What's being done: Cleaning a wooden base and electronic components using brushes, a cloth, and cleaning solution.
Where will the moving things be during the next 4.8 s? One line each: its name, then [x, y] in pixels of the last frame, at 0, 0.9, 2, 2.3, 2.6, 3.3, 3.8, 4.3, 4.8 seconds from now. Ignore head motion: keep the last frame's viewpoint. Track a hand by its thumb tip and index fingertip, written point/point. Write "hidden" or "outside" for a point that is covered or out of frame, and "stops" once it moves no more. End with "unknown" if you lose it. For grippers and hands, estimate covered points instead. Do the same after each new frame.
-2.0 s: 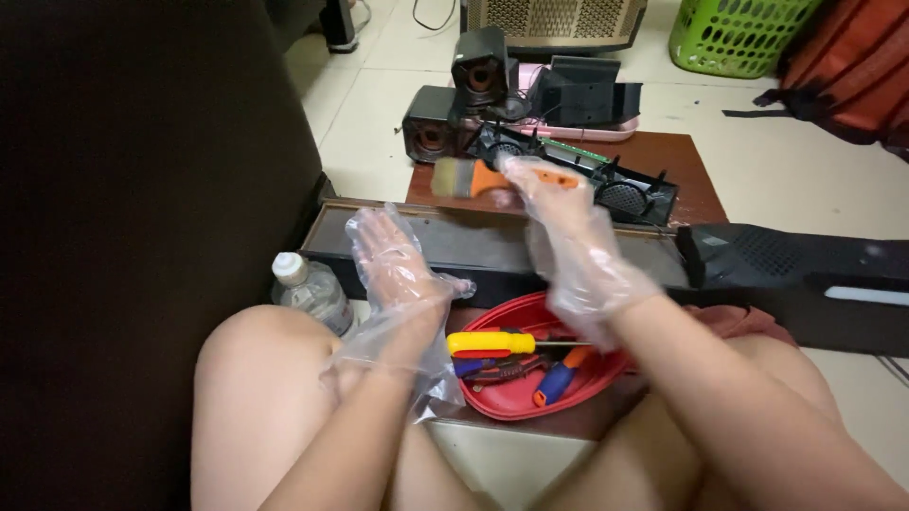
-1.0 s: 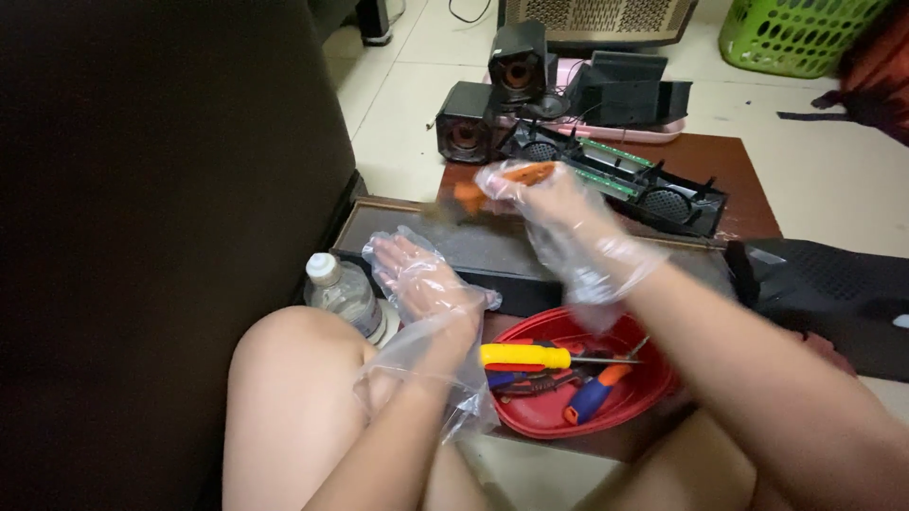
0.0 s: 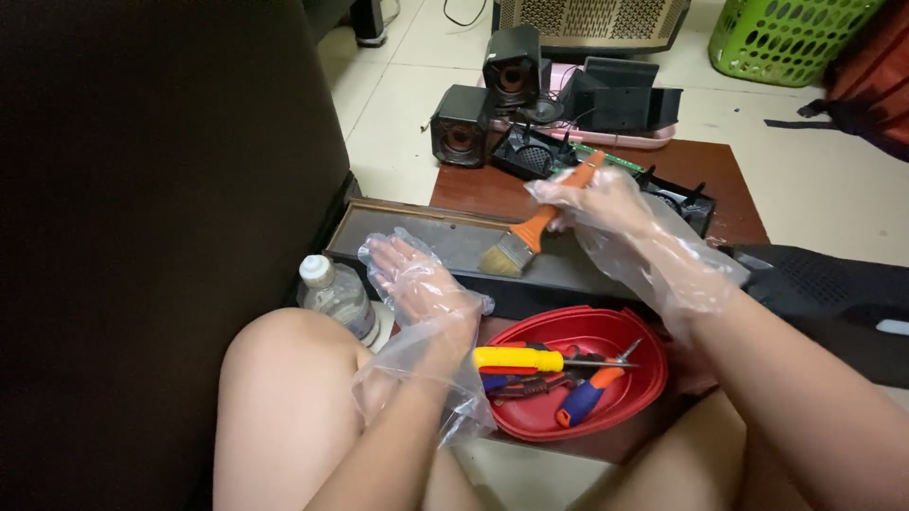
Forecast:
orange-handled paintbrush: [540, 221] [537, 184] [624, 224] [619, 215] [590, 205] [481, 193] [445, 215] [583, 212] [573, 220]
left hand: [440, 275]/[394, 233] [488, 332]/[469, 213] [470, 338]/[479, 221] [481, 336]/[479, 217] [480, 332]/[469, 221] [460, 289]/[466, 256] [471, 288]/[453, 249] [447, 308]/[382, 261] [423, 295]/[386, 263]
right hand: [532, 196]/[545, 197] [541, 193]/[570, 196] [626, 231]/[642, 217] [626, 215]/[652, 209] [617, 198]/[615, 192] [453, 187]/[443, 174] [443, 199]/[438, 213] [603, 202]/[605, 212] [541, 207]/[546, 211]

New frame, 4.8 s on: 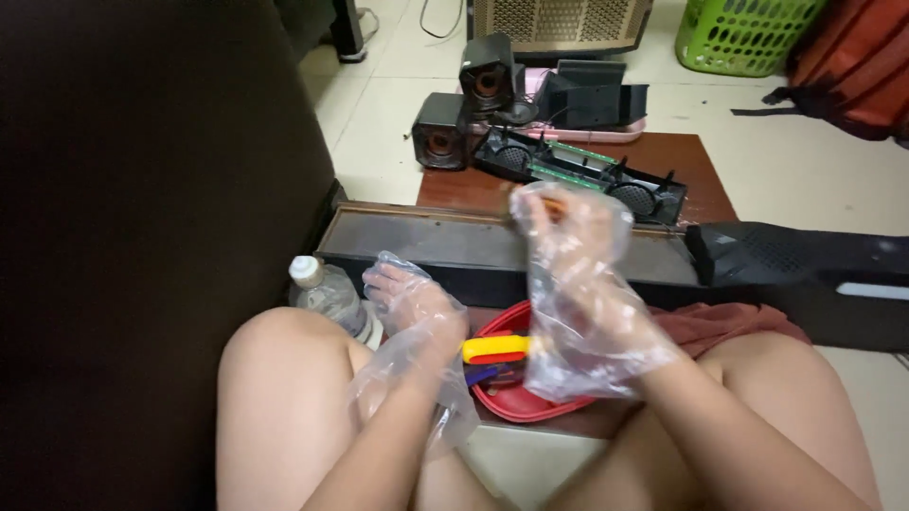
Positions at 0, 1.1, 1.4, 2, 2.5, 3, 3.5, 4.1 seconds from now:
orange-handled paintbrush: [547, 207] [635, 219] [606, 202] [641, 209] [674, 204] [594, 199] [594, 239] [527, 228]
left hand: [416, 290]/[379, 262] [422, 287]/[387, 253] [452, 311]/[401, 245] [452, 314]/[401, 243] [450, 311]/[400, 245] [454, 314]/[398, 244] stops
right hand: [517, 197]/[522, 201] [643, 219]/[647, 208] [586, 199]/[589, 230] [647, 224]/[647, 223] [630, 181]/[628, 205] [565, 191]/[580, 197] [587, 213]/[589, 220] [531, 207]/[538, 216]

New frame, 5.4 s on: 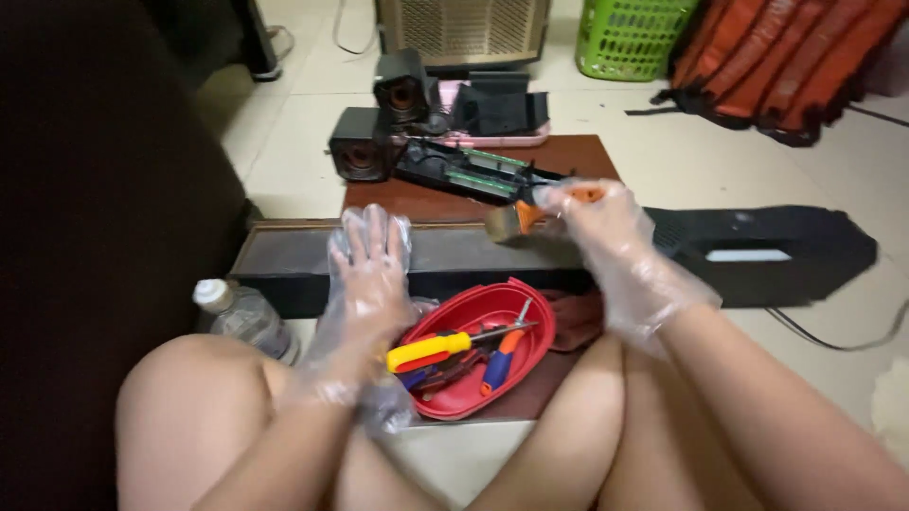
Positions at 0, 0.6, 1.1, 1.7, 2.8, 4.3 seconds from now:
orange-handled paintbrush: [541, 212] [588, 220] [625, 206] [547, 224] [488, 238] [584, 235]
left hand: [428, 310]/[392, 216] [455, 302]/[443, 215] [444, 291]/[415, 209] [426, 321]/[421, 247] [437, 324]/[417, 251] [428, 295]/[400, 223]
right hand: [548, 201]/[558, 196] [580, 216]/[594, 208] [600, 190]/[602, 197] [549, 206]/[550, 214] [492, 233]/[488, 222] [609, 227]/[607, 230]

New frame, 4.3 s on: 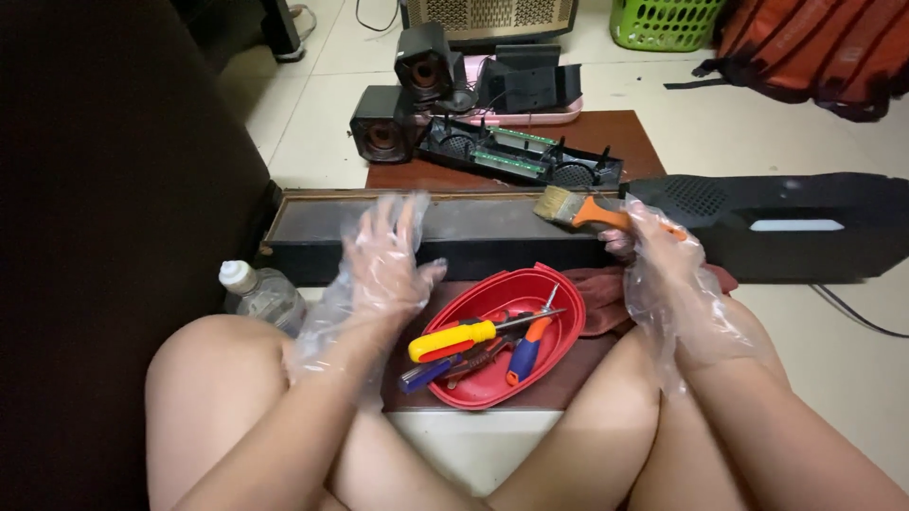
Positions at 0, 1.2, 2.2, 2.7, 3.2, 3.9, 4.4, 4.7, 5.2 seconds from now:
orange-handled paintbrush: [606, 217] [533, 209] [554, 202] [511, 183] [482, 220] [477, 228] [486, 255] [460, 224] [490, 180]
left hand: [442, 278]/[413, 204] [444, 309]/[436, 220] [446, 268]/[419, 172] [423, 260]/[417, 235] [453, 205]/[408, 164] [468, 146]/[406, 131] [464, 124]/[411, 121] [476, 128]/[412, 105] [363, 110]/[387, 109]
right hand: [634, 209]/[631, 212] [562, 205]/[567, 197] [552, 192]/[551, 198] [502, 173]/[502, 178] [478, 236]/[495, 238] [460, 273]/[471, 274] [447, 254]/[461, 267] [448, 252]/[457, 269] [468, 216]/[471, 225]

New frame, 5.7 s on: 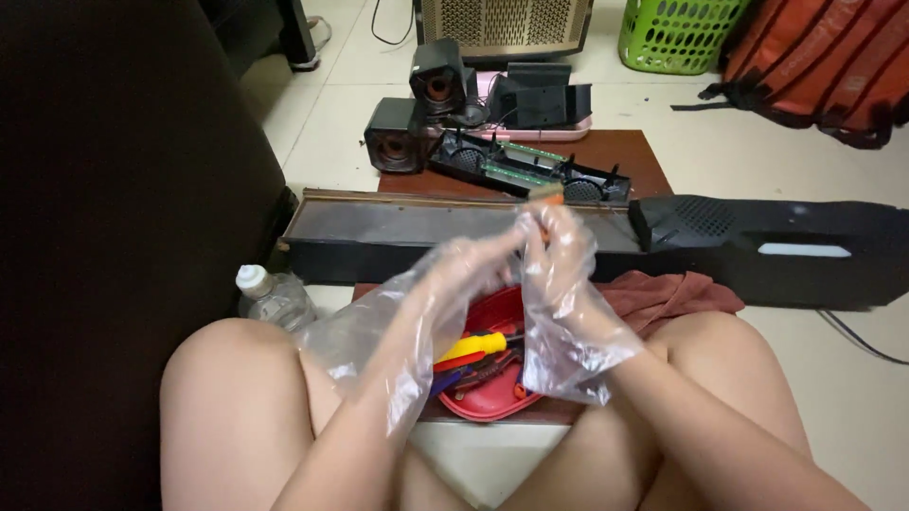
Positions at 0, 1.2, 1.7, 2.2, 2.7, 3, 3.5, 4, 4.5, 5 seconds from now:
orange-handled paintbrush: [548, 210] [545, 214] [545, 214] [545, 214] [545, 214] [545, 214] [549, 221] [549, 230] [460, 202] [482, 203]
left hand: [534, 231]/[519, 275] [608, 274]/[617, 267] [605, 267]/[612, 267] [587, 273]/[572, 280] [474, 234]/[475, 236] [405, 196]/[399, 204] [427, 244]/[406, 230] [416, 262]/[407, 251] [407, 267]/[396, 254] [380, 268]/[372, 254]
right hand: [520, 217]/[517, 212] [559, 162]/[555, 111] [693, 137]/[647, 99] [660, 132]/[621, 93] [579, 143]/[585, 137] [552, 209]/[554, 188] [570, 232]/[536, 229] [549, 242]/[542, 226] [453, 202]/[456, 195] [494, 190]/[481, 195]

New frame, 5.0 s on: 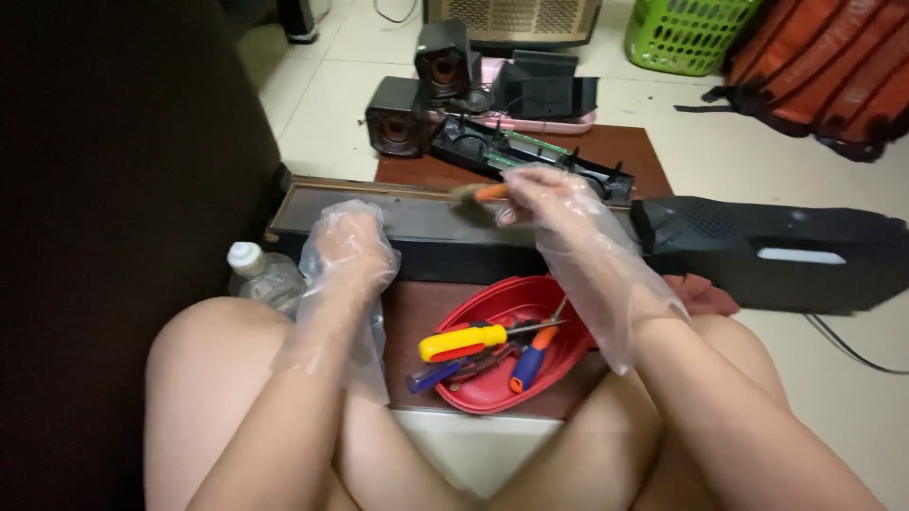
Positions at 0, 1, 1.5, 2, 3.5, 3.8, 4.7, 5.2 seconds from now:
orange-handled paintbrush: [500, 193] [635, 171] [611, 229] [603, 247] stops
clear plastic bottle with white cap: [270, 280] [270, 280] [270, 280] [270, 280] [553, 229] [529, 221] [593, 195] [387, 212]
left hand: [384, 255]/[376, 240] [436, 259]/[428, 252] [471, 315]/[466, 310] [410, 247]/[413, 243] [423, 235]/[409, 226] [404, 225]/[386, 226] [413, 219]/[393, 206] [436, 209]/[396, 169]
right hand: [514, 180]/[498, 185] [618, 199]/[620, 185] [607, 276]/[596, 244] [520, 325]/[510, 312] [563, 263]/[563, 218] [552, 226]/[554, 220] [607, 225]/[611, 202] [382, 257]/[385, 178]

